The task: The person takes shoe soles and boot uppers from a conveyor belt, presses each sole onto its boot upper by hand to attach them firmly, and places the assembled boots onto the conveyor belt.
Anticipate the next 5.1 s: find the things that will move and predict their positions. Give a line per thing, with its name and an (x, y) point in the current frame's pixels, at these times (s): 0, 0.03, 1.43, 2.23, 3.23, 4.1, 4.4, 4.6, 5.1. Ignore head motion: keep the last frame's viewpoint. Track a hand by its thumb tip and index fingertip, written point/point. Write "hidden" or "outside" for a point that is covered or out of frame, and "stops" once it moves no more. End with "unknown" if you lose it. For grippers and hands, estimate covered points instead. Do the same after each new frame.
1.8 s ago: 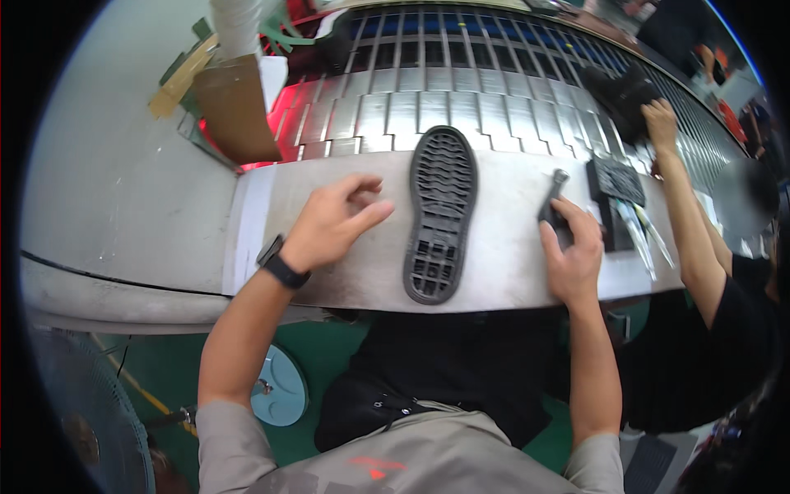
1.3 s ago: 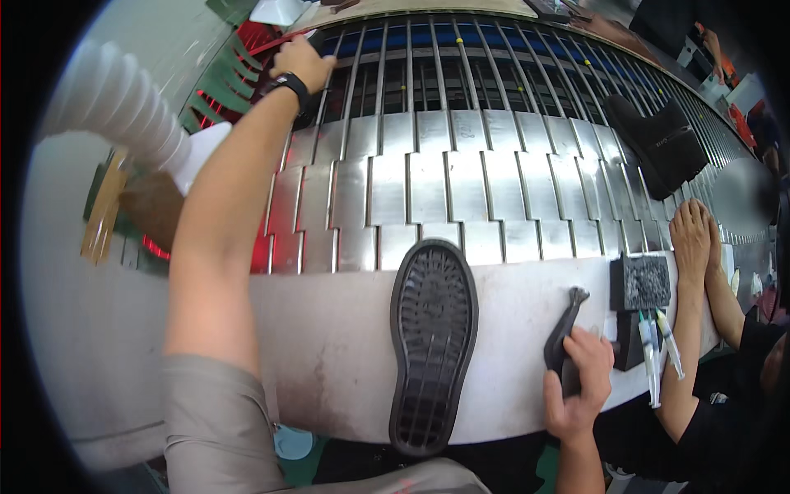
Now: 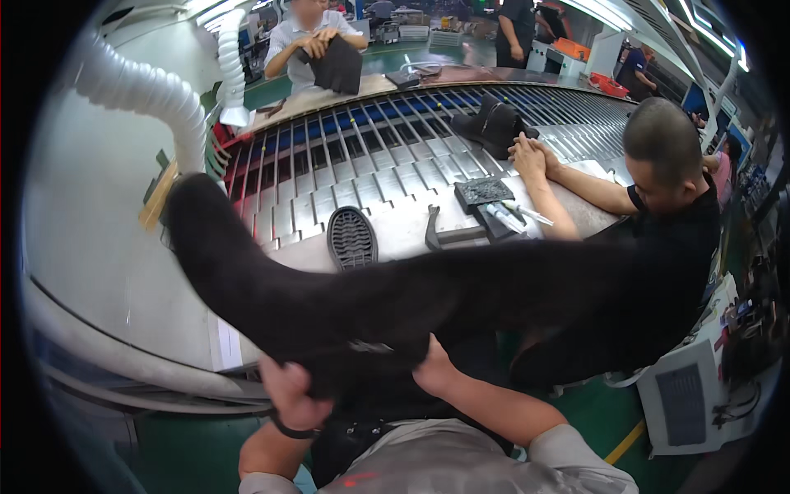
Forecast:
black rubber shoe sole: (353, 242) (353, 242) (353, 242) (342, 337) (327, 320) (337, 327) (337, 325) (342, 319) (347, 313)
tall black suede boot upper: (358, 315) (369, 330) (448, 351) (434, 354) (344, 371) (273, 320) (273, 321) (293, 340) (302, 348)
left hand: (278, 352)/(287, 291) (313, 371)/(314, 307) (374, 220)/(354, 192) (292, 295)/(344, 296) (302, 387)/(339, 281) (337, 384)/(348, 291) (338, 380)/(348, 289) (342, 369)/(352, 285) (349, 346)/(357, 280)
right hand: (397, 340)/(386, 332) (399, 339)/(386, 330) (456, 344)/(425, 355) (450, 343)/(434, 344) (399, 359)/(370, 366) unknown

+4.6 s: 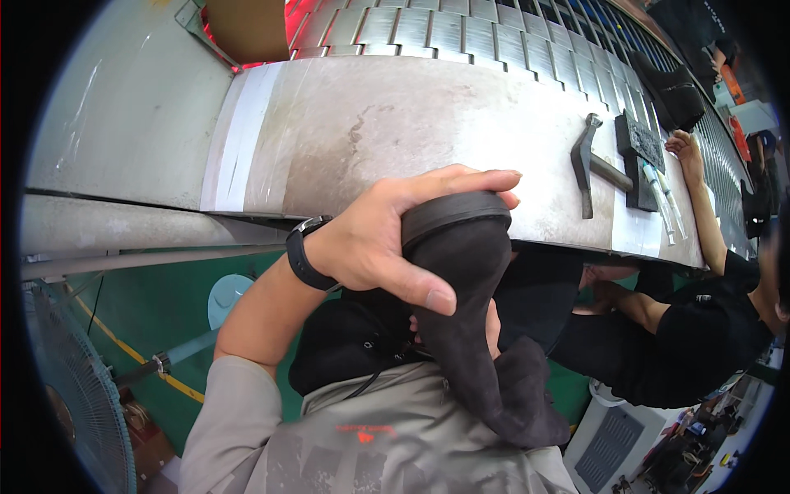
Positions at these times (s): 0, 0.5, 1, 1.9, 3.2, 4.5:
black rubber shoe sole: (449, 211) (457, 202) (467, 202) (516, 194) (540, 202) (616, 74)
tall black suede boot upper: (464, 331) (463, 320) (463, 335) (495, 324) (512, 336) (542, 158)
left hand: (446, 322)/(503, 170) (474, 285)/(509, 165) (489, 286)/(507, 97) (538, 273)/(571, 154) (537, 262)/(535, 195) (603, 137)/(579, 19)
right hand: (456, 282)/(430, 281) (453, 279)/(432, 284) (472, 285)/(428, 279) (439, 292)/(414, 306) (471, 297)/(439, 314) (533, 114)/(533, 108)

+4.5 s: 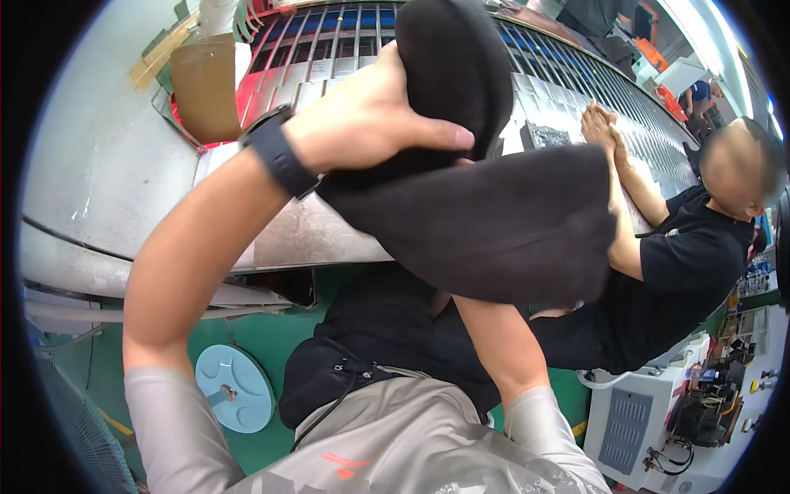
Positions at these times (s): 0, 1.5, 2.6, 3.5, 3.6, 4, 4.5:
black rubber shoe sole: (499, 93) (431, 85) (434, 91) (473, 120) (484, 120) (421, 237) (457, 149)
tall black suede boot upper: (444, 179) (372, 161) (377, 161) (415, 140) (419, 164) (351, 239) (370, 145)
left hand: (468, 145)/(445, 64) (419, 126)/(397, 57) (424, 134)/(384, 57) (429, 186)/(393, 84) (423, 200)/(398, 107) (363, 198)/(372, 157) (429, 108)/(378, 52)
right hand: (435, 147)/(441, 143) (409, 86)/(422, 52) (427, 57)/(434, 45) (407, 49)/(420, 34) (414, 133)/(453, 61) (410, 321)/(420, 276) (462, 183)/(446, 156)

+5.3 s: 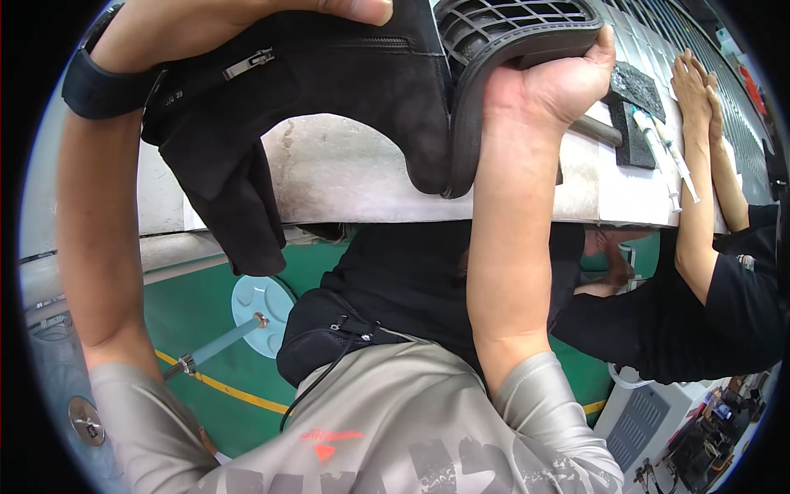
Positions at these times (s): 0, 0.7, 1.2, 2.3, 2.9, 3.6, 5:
black rubber shoe sole: (488, 68) (470, 82) (461, 86) (433, 71) (428, 43) (434, 52) (466, 23)
tall black suede boot upper: (327, 72) (338, 72) (333, 81) (317, 82) (312, 95) (315, 84) (328, 73)
left hand: (410, 34)/outside (429, 46)/outside (409, 40)/outside (359, 7)/outside (359, 27)/outside (397, 8)/outside outside
right hand: (602, 31)/outside (423, 80)/(455, 91) (428, 85)/(434, 91) (383, 135)/(438, 61) (404, 71)/(417, 49) (388, 133)/(452, 39) outside

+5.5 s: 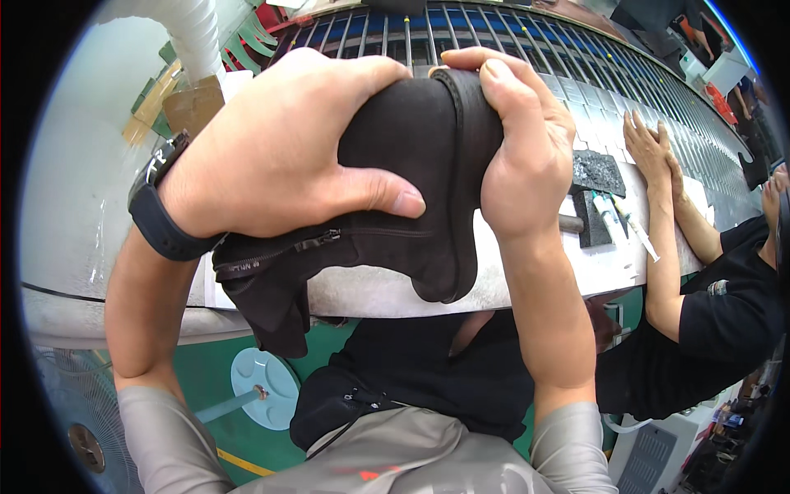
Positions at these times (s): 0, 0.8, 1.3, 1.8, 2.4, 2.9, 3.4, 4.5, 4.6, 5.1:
black rubber shoe sole: (469, 173) (589, 297) (471, 423) (466, 415) (478, 315) (424, 286) (418, 291) (430, 246) (454, 236) (434, 258)
tall black suede boot upper: (370, 228) (527, 328) (425, 459) (412, 452) (388, 342) (352, 269) (353, 254) (354, 241) (377, 244) (388, 281)
left hand: (398, 204)/(404, 83) (430, 378)/(512, 246) (397, 472)/(415, 433) (399, 465)/(409, 436) (351, 357)/(390, 315) (402, 348)/(361, 291) (388, 339)/(358, 267) (424, 340)/(378, 264) (417, 361)/(400, 277) (398, 234)/(385, 204)
right hand: (491, 62)/(452, 61) (599, 355)/(594, 165) outside/(489, 472) outside/(483, 486) (410, 406)/(428, 397) (450, 307)/(418, 269) (427, 280)/(401, 263) (430, 231)/(453, 172) (457, 243)/(468, 255) (414, 278)/(447, 299)

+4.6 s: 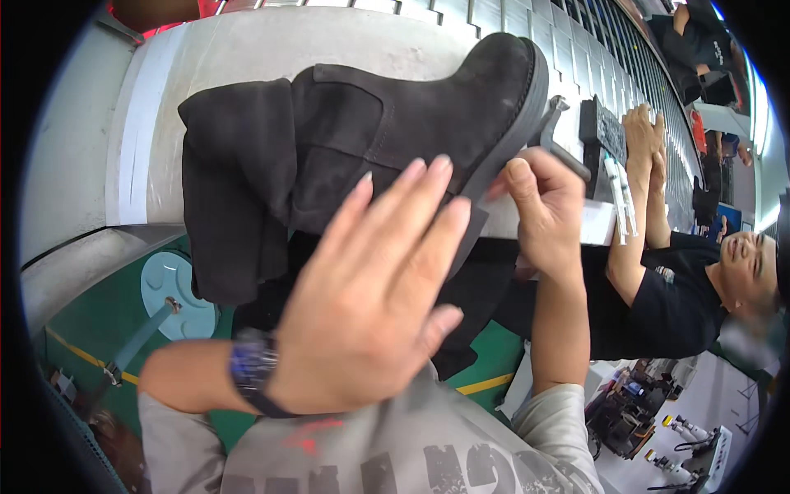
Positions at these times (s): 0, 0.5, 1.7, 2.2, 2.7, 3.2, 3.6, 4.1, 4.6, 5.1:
black rubber shoe sole: (504, 151) (480, 172) (474, 147) (374, 114) (456, 179) (458, 193) (459, 188) (431, 168) (703, 307) (638, 354)
tall black suede boot upper: (383, 130) (389, 184) (389, 153) (259, 198) (361, 133) (368, 144) (361, 137) (341, 138) (586, 233) (530, 283)
left hand: (452, 311)/(458, 195) (421, 124)/(413, 79) (471, 190)/(436, 72) (244, 142)/(210, 67) (451, 43)/(392, 46) (427, 49)/(405, 48) (431, 51)/(419, 48) (435, 14)/outside (465, 322)/(639, 161) (509, 426)/(698, 251)
right hand: (501, 159)/(495, 173) (448, 193)/(456, 219) outside/(448, 15) (498, 49)/(460, 92) (550, 69)/(513, 63) (436, 22)/(440, 33) (458, 137)/(471, 89) (487, 9)/(486, 9) (687, 387)/(705, 161) (504, 423)/(656, 316)

